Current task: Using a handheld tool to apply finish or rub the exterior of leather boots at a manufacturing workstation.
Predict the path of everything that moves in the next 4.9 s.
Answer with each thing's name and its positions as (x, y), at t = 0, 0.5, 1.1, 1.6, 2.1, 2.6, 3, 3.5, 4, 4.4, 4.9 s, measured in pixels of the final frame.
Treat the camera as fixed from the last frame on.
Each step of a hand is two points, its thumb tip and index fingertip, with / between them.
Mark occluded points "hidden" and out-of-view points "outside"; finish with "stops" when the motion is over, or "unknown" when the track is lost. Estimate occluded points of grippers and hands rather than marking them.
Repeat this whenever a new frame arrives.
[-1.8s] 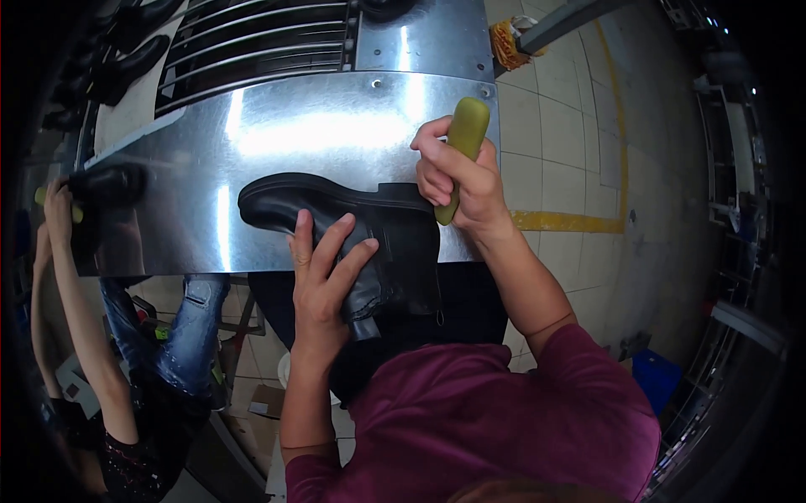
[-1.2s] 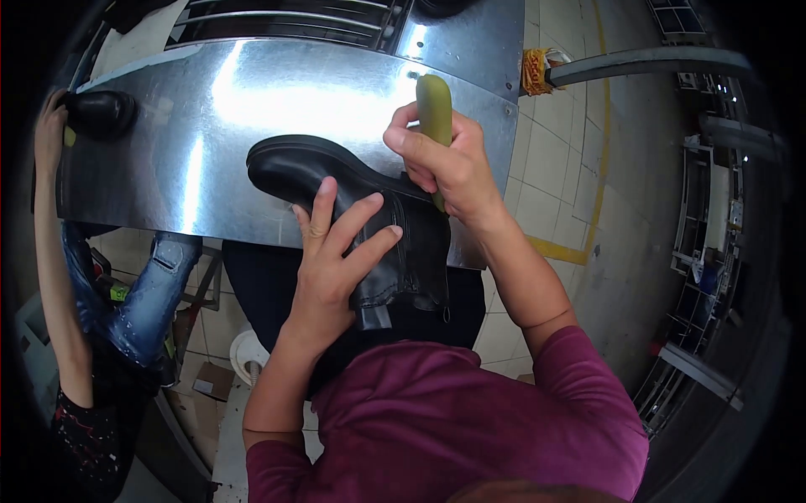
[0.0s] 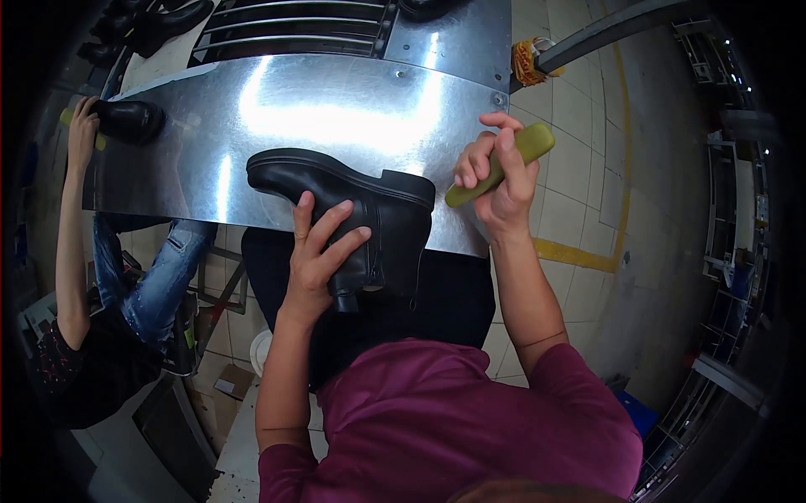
black leather ankle boot: (365, 214) (366, 211) (344, 243) (295, 250) (288, 214) (355, 173) (323, 187) (313, 197) (308, 190) (332, 165) (314, 174)
olive-green rubbing stick: (500, 165) (480, 158) (412, 113) (387, 151) (378, 121) (497, 177) (493, 207) (464, 181) (355, 93) (512, 171) (511, 208)
left hand: (360, 256)/(366, 231) (365, 254)/(370, 227) (325, 265)/(319, 230) (285, 280)/(266, 249) (293, 243)/(261, 220) (373, 167)/(285, 143) (316, 193)/(320, 182) (315, 214)/(318, 199) (317, 208)/(312, 195) (341, 174)/(281, 125) (268, 141)/(250, 105)
right hand: (508, 131)/(482, 122) (467, 127)/(449, 135) (393, 77)/(389, 92) (386, 110)/(370, 134) (354, 94)/(352, 108) (491, 140)/(476, 138) (494, 172)/(464, 167) (443, 145)/(432, 150) (330, 63)/(332, 72) (512, 139)/(492, 138) (505, 181)/(490, 169)

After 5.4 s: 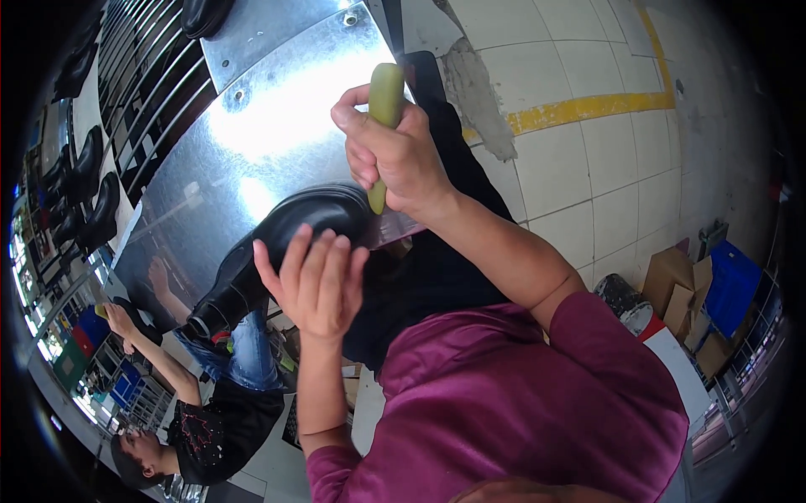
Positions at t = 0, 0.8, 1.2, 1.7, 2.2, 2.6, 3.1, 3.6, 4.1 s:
black leather ankle boot: (271, 249) (266, 248) (264, 253) (277, 253) (260, 241) (267, 282) (267, 296) (265, 297) (293, 269)
olive-green rubbing stick: (382, 135) (319, 119) (309, 132) (417, 168) (297, 132) (236, 157) (288, 145) (298, 318) (286, 218)
left hand: (360, 248)/(340, 236) (373, 237)/(353, 227) (365, 229)/(343, 217) (342, 278)/(331, 279) (264, 298)/(218, 297) (285, 351)/(246, 301) (206, 348)/(253, 273) (198, 335)/(192, 282) (177, 259)/(197, 239)
right hand: (336, 112)/(336, 116) (274, 119)/(282, 120) (266, 161)/(273, 171) (374, 167)/(371, 184) (249, 139)/(260, 138) (193, 166)/(201, 165) (241, 141)/(250, 126) (279, 298)/(265, 290) (228, 227)/(236, 159)

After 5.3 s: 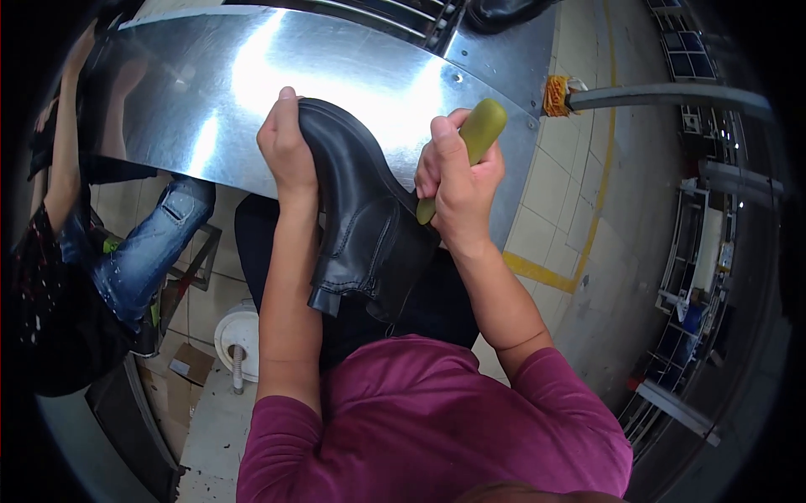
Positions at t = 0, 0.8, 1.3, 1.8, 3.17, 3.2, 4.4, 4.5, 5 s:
black leather ankle boot: (361, 214) (369, 195) (358, 185) (366, 198) (446, 206) (446, 206) (415, 178) (413, 177) (391, 166)
olive-green rubbing stick: (462, 158) (397, 58) (328, 22) (334, 28) (505, 202) (504, 203) (490, 159) (490, 156) (478, 134)
left hand: (282, 92)/(315, 110) (281, 106)/(321, 99) (276, 106)/(323, 99) (298, 100)/(320, 104) (384, 288)/(308, 253) (412, 298)/(396, 256) (447, 229)/(442, 187) (448, 228)/(442, 187) (447, 230)/(436, 192)
right hand: (437, 121)/(442, 130) (361, 25)/(376, 32) (287, 8)/(304, 9) (299, 19)/(311, 20) (525, 173)/(511, 171) (523, 173)/(509, 171) (482, 134)/(478, 133) (482, 132)/(478, 131) (470, 113)/(466, 118)

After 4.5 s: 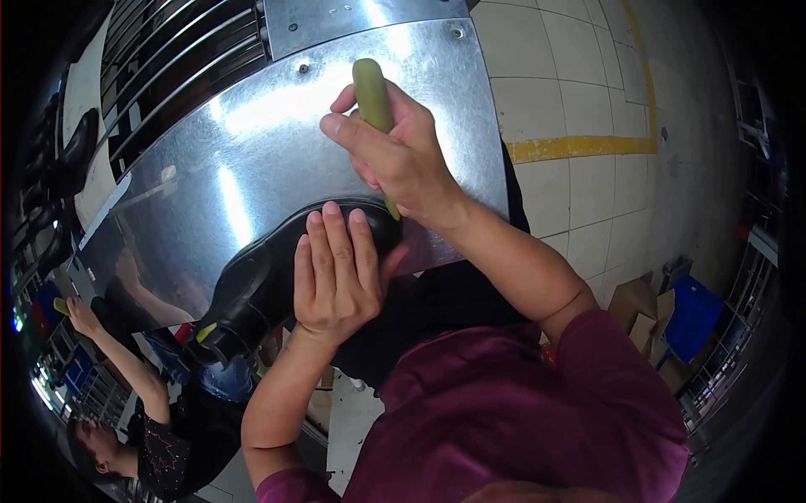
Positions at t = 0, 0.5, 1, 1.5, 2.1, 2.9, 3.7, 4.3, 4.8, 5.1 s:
black leather ankle boot: (277, 272) (256, 274) (248, 257) (243, 259) (264, 326) (283, 319) (295, 329) (292, 336) (282, 352) (277, 357)
olive-green rubbing stick: (377, 135) (343, 117) (378, 107) (383, 91) (377, 105) (368, 110) (353, 101) (274, 195) (224, 247) (221, 249)
left hand: (396, 245)/(352, 212) (399, 244)/(350, 221) (397, 220)/(358, 209) (398, 247)/(365, 237) (286, 316)/(243, 316) (279, 328)/(242, 307) (316, 331)/(268, 336) (317, 323)/(258, 332) (307, 339)/(287, 340) (309, 340)/(286, 341)
right hand: (331, 124)/(337, 115) (300, 114)/(315, 111) (336, 82)/(344, 75) (338, 65)/(346, 61) (333, 83)/(341, 79) (323, 92)/(329, 86) (310, 85)/(318, 77) (223, 188)/(238, 175) (200, 258)/(201, 239) (198, 258)/(199, 236)

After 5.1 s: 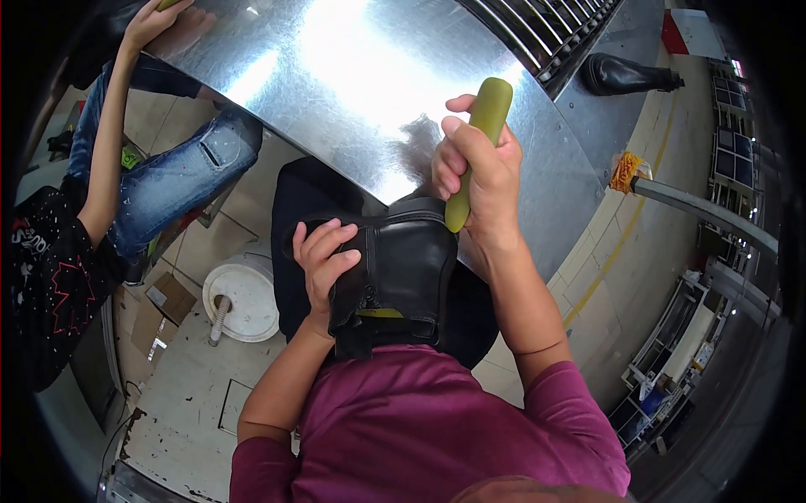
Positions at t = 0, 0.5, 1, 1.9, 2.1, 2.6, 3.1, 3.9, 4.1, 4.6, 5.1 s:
black leather ankle boot: (390, 268) (389, 269) (388, 269) (390, 264) (391, 263) (389, 264) (387, 265) (383, 267) (384, 255) (336, 214) (336, 209)
olive-green rubbing stick: (477, 151) (454, 146) (444, 141) (469, 143) (474, 142) (471, 161) (489, 158) (505, 165) (526, 211) (500, 208) (496, 203)
right hand: (451, 122)/(450, 108) (426, 119)/(424, 112) (412, 116)/(411, 105) (445, 110)/(449, 103) (446, 108)/(452, 102) (418, 164)/(424, 159) (465, 124)/(468, 118) (490, 129)/(493, 127) (521, 180)/(522, 179) (483, 194)/(488, 184) (482, 197)/(485, 184)

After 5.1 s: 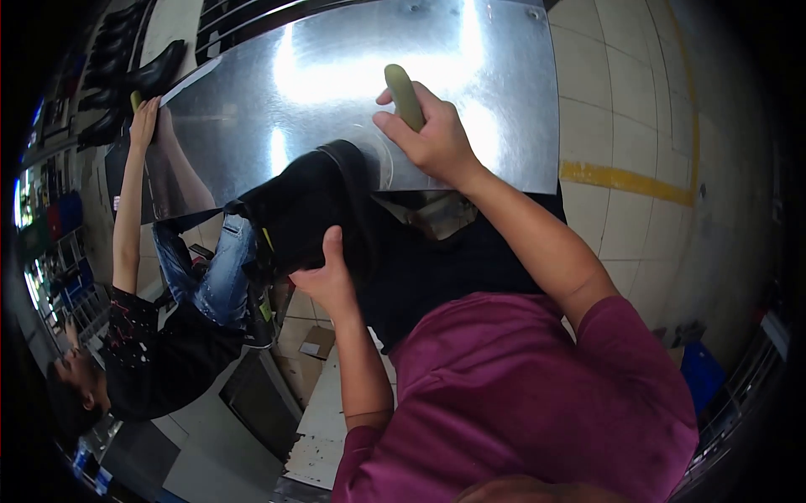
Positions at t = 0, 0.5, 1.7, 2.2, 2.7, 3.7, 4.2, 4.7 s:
black leather ankle boot: (309, 214) (309, 213) (308, 184) (317, 196) (333, 208) (354, 208) (334, 140) (348, 97)
olive-green rubbing stick: (407, 111) (393, 94) (351, 25) (408, 109) (399, 57) (337, 65) (447, 64) (450, 18)
left hand: (332, 226)/(290, 226) (338, 228)/(299, 222) (339, 192)/(297, 176) (326, 216)/(287, 195) (355, 233)/(306, 189) (347, 227)/(322, 195) (304, 172)/(305, 112) (422, 132)/(320, 98)
right hand: (380, 120)/(384, 107) (363, 105)/(369, 91) (294, 26)/(302, 54) (366, 110)/(361, 128) (358, 33)/(337, 36) (301, 73)/(304, 80) (403, 70)/(397, 72) (417, 22)/(415, 20)

